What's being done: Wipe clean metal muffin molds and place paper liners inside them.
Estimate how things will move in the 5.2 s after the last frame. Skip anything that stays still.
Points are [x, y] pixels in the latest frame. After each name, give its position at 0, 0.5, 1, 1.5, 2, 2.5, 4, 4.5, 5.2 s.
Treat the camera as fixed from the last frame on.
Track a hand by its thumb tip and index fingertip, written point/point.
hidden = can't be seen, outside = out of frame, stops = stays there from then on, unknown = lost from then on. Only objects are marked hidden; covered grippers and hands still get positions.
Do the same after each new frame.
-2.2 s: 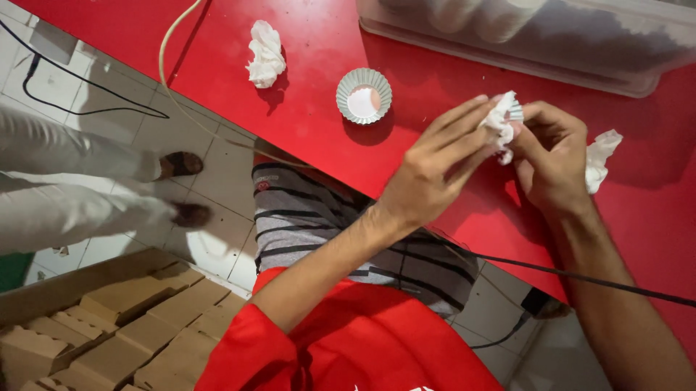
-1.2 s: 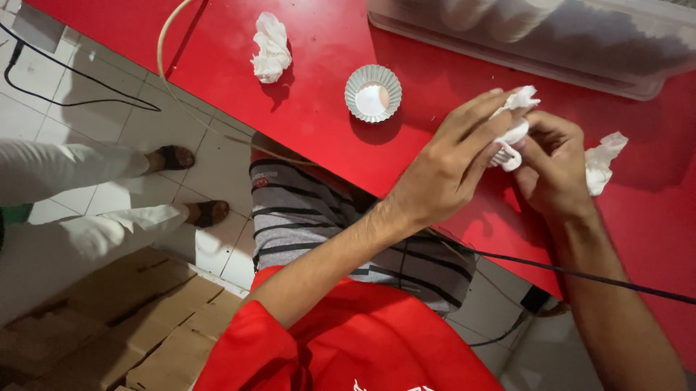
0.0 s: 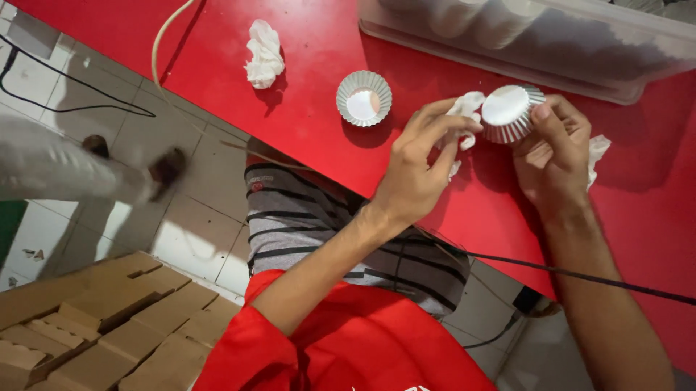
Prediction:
fluted metal muffin mold: [511, 113] [513, 113] [503, 110] [507, 99] [511, 111] [508, 105] [472, 109] stops
crumpled white tissue: [465, 114] [516, 102] [511, 77] [502, 70] [527, 101] [514, 76] [434, 136] [386, 124] [320, 107]
left hand: [452, 150]/[475, 124] [489, 131]/[511, 89] [487, 99]/[502, 75] [480, 100]/[495, 66] [515, 126]/[533, 86] [512, 123]/[505, 72] [426, 134]/[446, 139] [428, 136]/[445, 142] [375, 112]/[333, 67]
right hand: [538, 112]/[532, 113] [530, 112]/[519, 109] [515, 115]/[511, 110] [519, 116]/[514, 106] [524, 113]/[516, 103] [530, 115]/[520, 111] [460, 140]/[464, 132] [494, 118]/[486, 112] [499, 109]/[490, 102]

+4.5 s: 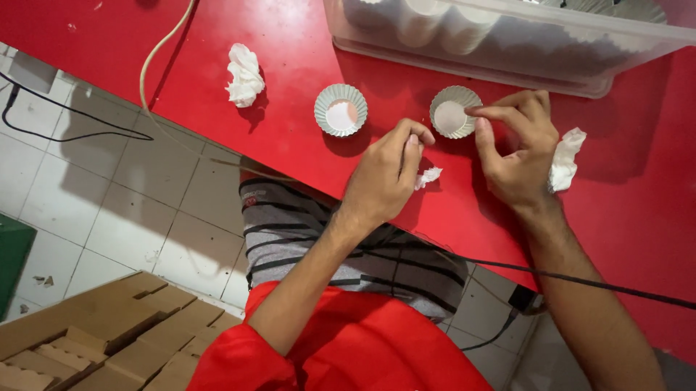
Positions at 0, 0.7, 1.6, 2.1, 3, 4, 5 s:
fluted metal muffin mold: [340, 110] [340, 110] [353, 105] [449, 109] [485, 97] [467, 106] [443, 135]
crumpled white tissue: [370, 131] [305, 119] [320, 124] [410, 119] [462, 116] [498, 113] [460, 130]
left hand: [412, 141]/[429, 145] [360, 120]/[315, 80] [383, 132]/[337, 75] [468, 142]/[442, 72] [471, 132]/[478, 88] [452, 120]/[454, 91] [436, 153]/[445, 140]
right hand: [477, 118]/[469, 113] [482, 110]/[472, 104] [478, 111]/[472, 100] [458, 140]/[460, 102] [477, 131]/[471, 126] [503, 123]/[497, 95] [459, 146]/[464, 128]

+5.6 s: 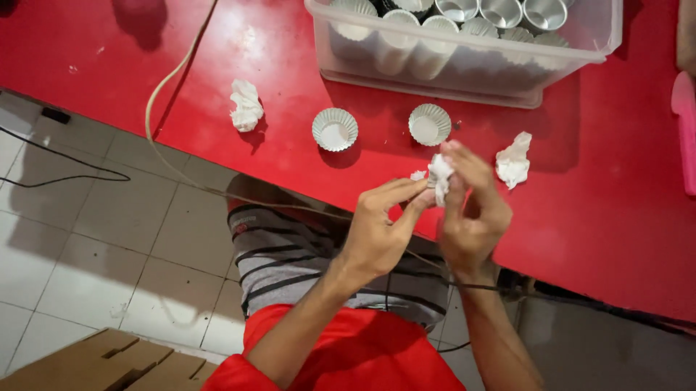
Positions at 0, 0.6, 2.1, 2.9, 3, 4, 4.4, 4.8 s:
fluted metal muffin mold: [432, 185] [429, 169] [434, 203] [458, 208] [462, 206] [443, 197] [412, 170] [403, 166]
crumpled white tissue: [440, 176] [428, 180] [449, 207] [472, 193] [476, 192] [427, 192] [407, 192] [404, 189]
left hand: [429, 192]/[440, 184] [419, 193]/[430, 182] [418, 216]/[431, 210] [435, 214]/[450, 207] [438, 212]/[450, 200] [453, 215]/[445, 172] [402, 171]/[423, 154] [387, 160]/[417, 153]
right hand: [446, 175]/[441, 162] [425, 189]/[431, 174] [448, 211]/[451, 190] [485, 206]/[468, 191] [486, 206]/[468, 189] [420, 214]/[428, 212] [394, 203]/[406, 185] [396, 178]/[399, 181]

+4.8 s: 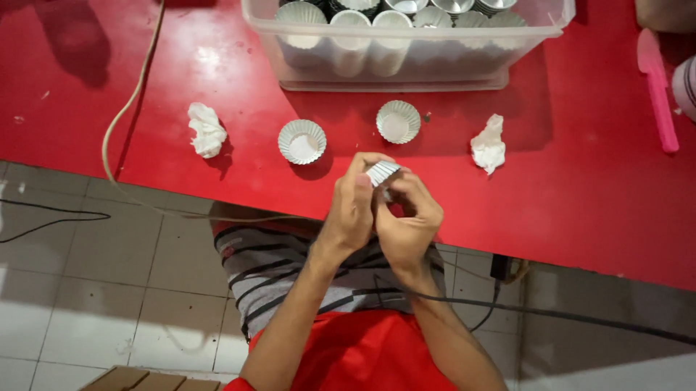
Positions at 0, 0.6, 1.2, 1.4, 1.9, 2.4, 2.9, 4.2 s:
fluted metal muffin mold: [381, 174] [376, 172] [359, 159] [370, 147] [401, 133] [376, 154] [376, 160] [374, 160]
crumpled white tissue: [386, 195] [417, 182] [444, 170] [450, 167] [447, 169] [442, 170] stops
left hand: [363, 172]/[394, 158] [361, 169]/[387, 163] [358, 165]/[363, 127] [382, 161]/[357, 118] [421, 158]/[387, 116] [397, 174]/[366, 132] [394, 177]/[370, 147] [404, 192]/[388, 153]
right hand: [377, 185]/[380, 188] [379, 184]/[376, 177] [446, 175]/[450, 160] [447, 174]/[458, 151] [445, 179]/[450, 155] [443, 178]/[443, 153] [423, 179]/[430, 152] [484, 182]/[488, 166]

